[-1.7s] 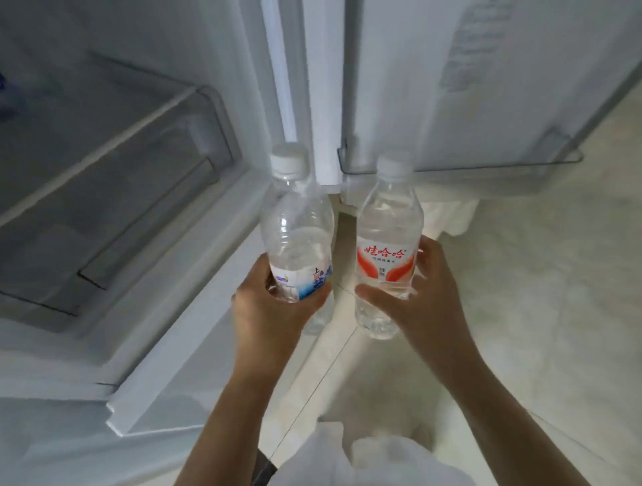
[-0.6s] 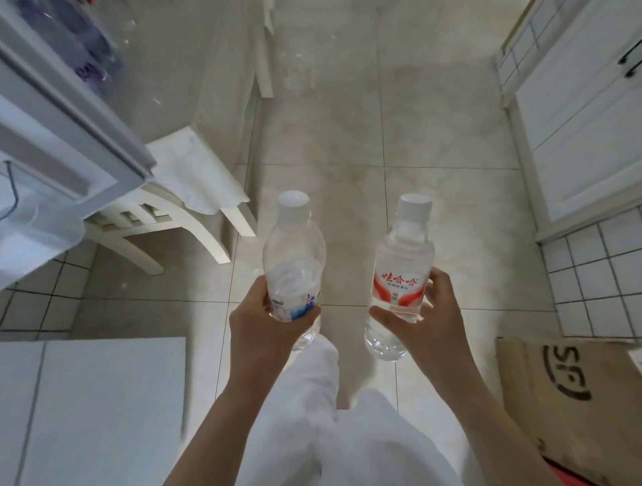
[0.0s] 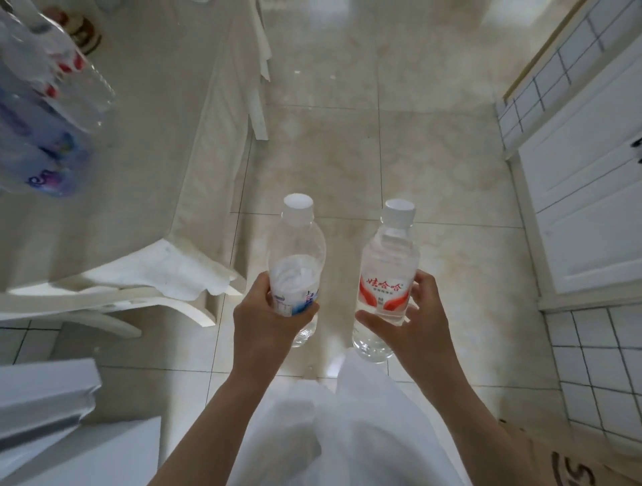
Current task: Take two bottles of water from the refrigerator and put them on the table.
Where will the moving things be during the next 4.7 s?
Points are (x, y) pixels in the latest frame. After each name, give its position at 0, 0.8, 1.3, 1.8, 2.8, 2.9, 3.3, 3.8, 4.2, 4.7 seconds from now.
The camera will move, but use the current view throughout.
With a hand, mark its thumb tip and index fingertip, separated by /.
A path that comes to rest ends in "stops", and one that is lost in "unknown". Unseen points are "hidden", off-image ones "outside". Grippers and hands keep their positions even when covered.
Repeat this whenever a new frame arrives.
white-capped bottle with blue and white label: (296, 273) (253, 110) (120, 76) (78, 65) (85, 70) (88, 70) (96, 81) (90, 74) stops
white-capped bottle with red label: (386, 282) (316, 64) (179, 30) (115, 11) (99, 44) (101, 46) (105, 50) (103, 49) (103, 43) (103, 43)
left hand: (319, 308)/(289, 284) (288, 136)/(254, 137) (165, 98)/(130, 103) (124, 79)/(88, 88) (123, 85)/(83, 77) (125, 85)/(84, 77) (128, 89)/(93, 96) (120, 97)/(92, 97) (140, 100)/(123, 93) (233, 92)/(219, 90)
right hand: (354, 316)/(393, 270) (316, 113)/(320, 72) (193, 79)/(190, 39) (144, 60)/(126, 21) (133, 76)/(97, 48) (135, 76)/(100, 50) (133, 76)/(103, 59) (131, 70)/(116, 55) (151, 57)/(134, 46) (219, 69)/(202, 70)

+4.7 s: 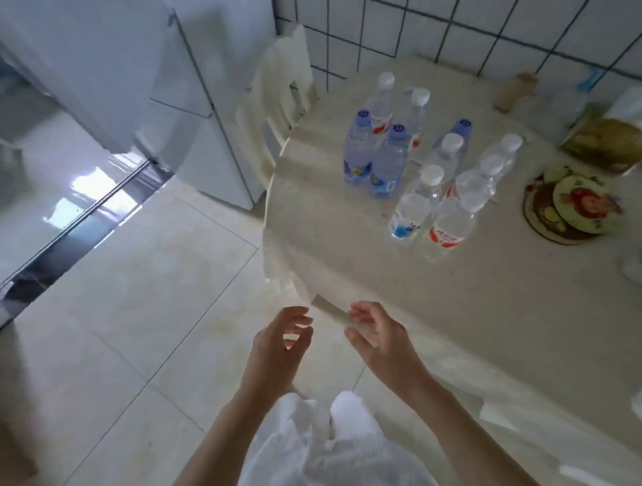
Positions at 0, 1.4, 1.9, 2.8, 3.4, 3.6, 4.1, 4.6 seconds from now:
left hand: (306, 330)/(308, 314) outside outside outside outside outside outside outside
right hand: (345, 329)/(350, 307) outside outside outside/(8, 20) outside outside outside outside

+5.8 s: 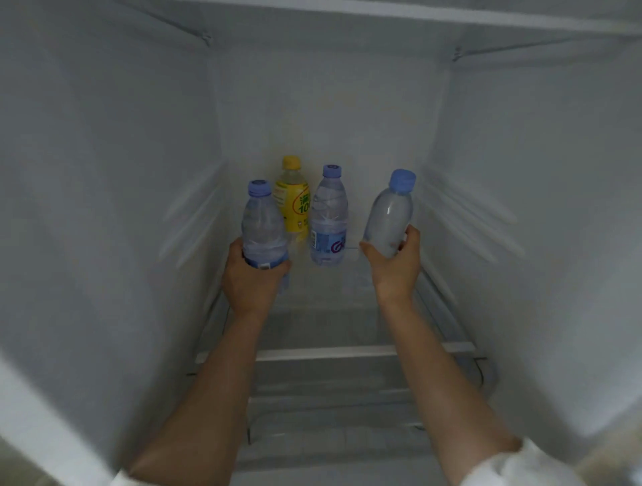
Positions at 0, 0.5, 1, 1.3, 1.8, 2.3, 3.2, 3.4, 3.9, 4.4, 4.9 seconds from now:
purple-tinted water bottle with blue label: (265, 235) (298, 246) (346, 345) outside hidden hidden hidden hidden hidden outside outside
clear unlabeled bottle with blue cap: (387, 222) (414, 262) (463, 454) outside hidden hidden hidden hidden hidden hidden outside
left hand: (292, 263)/(258, 244) (332, 286)/(296, 253) (358, 458)/(329, 382) outside unknown
right hand: (361, 241)/(394, 228) (381, 285)/(417, 254) outside/(466, 456) outside unknown

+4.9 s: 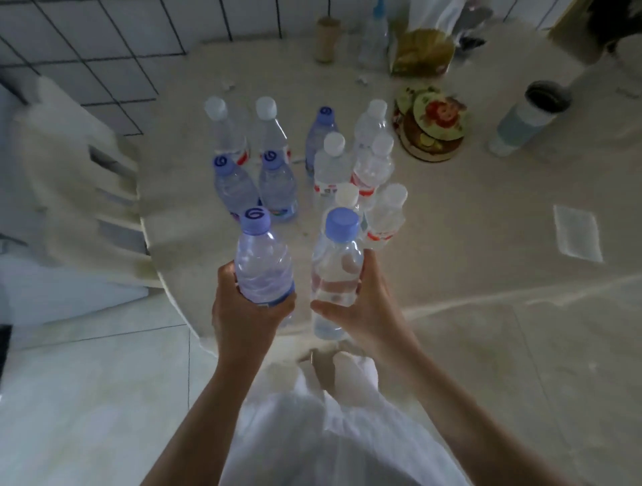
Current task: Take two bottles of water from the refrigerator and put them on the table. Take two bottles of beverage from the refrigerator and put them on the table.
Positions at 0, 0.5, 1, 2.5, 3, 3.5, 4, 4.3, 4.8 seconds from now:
purple-tinted water bottle with blue label: (264, 265) (237, 242) (243, 229) (244, 227) (244, 227) (244, 227) (244, 227) hidden hidden
clear unlabeled bottle with blue cap: (336, 273) (284, 221) (280, 217) (282, 221) (282, 221) (282, 221) hidden hidden hidden
left hand: (297, 296)/(252, 270) (271, 254)/(227, 241) (268, 235)/(229, 222) (247, 285)/(234, 269) (301, 438)/(296, 431) outside outside outside outside
right hand: (311, 306)/(340, 259) (265, 255)/(292, 216) (264, 236)/(284, 207) (292, 279)/(300, 256) (349, 409)/(341, 383) outside outside outside outside

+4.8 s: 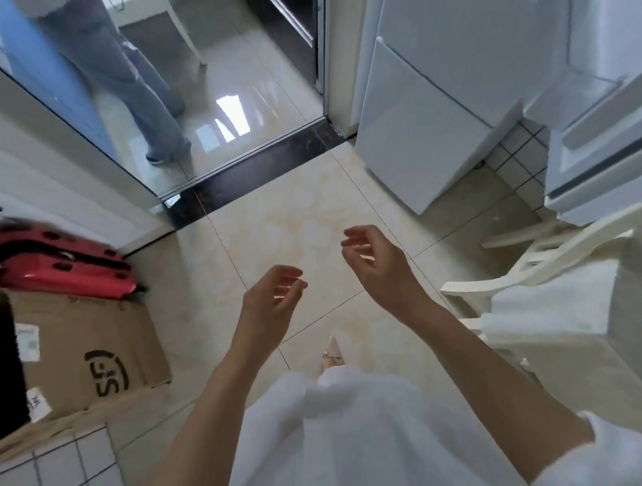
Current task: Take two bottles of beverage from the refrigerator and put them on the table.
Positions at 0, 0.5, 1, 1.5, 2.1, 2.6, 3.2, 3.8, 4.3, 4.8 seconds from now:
left hand: (298, 281)/(301, 275) (313, 123)/(319, 117) outside outside outside outside outside outside outside outside
right hand: (346, 246)/(345, 232) (364, 102)/(365, 98) outside outside outside outside outside outside outside outside

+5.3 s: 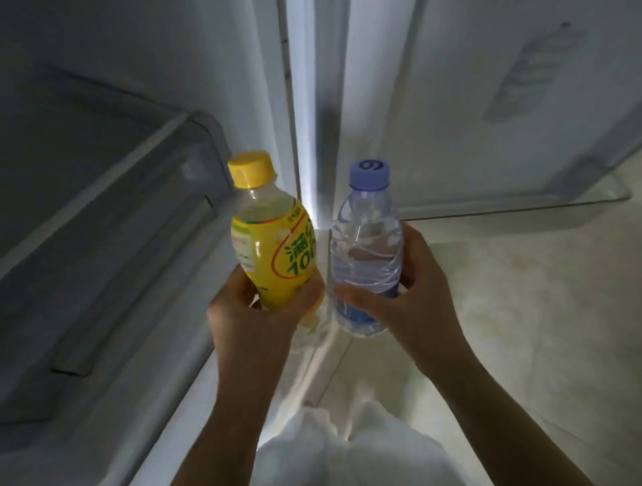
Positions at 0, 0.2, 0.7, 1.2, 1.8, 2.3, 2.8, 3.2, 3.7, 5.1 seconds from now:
yellow beverage bottle: (277, 248) (374, 283) outside outside outside outside (590, 100) (548, 75) (529, 79) (515, 89)
purple-tinted water bottle with blue label: (366, 248) (463, 302) outside outside outside outside outside (592, 54) (553, 54) (520, 80)
left hand: (320, 287)/(295, 270) (406, 321)/(390, 300) outside outside outside outside (612, 105)/(597, 100) (571, 75)/(552, 79) (546, 75)/(527, 78) (525, 90)/(512, 83)
right hand: (342, 291)/(371, 222) (431, 339)/(465, 278) outside outside outside outside outside (600, 57)/(583, 56) (557, 72)/(552, 46) (526, 91)/(513, 75)

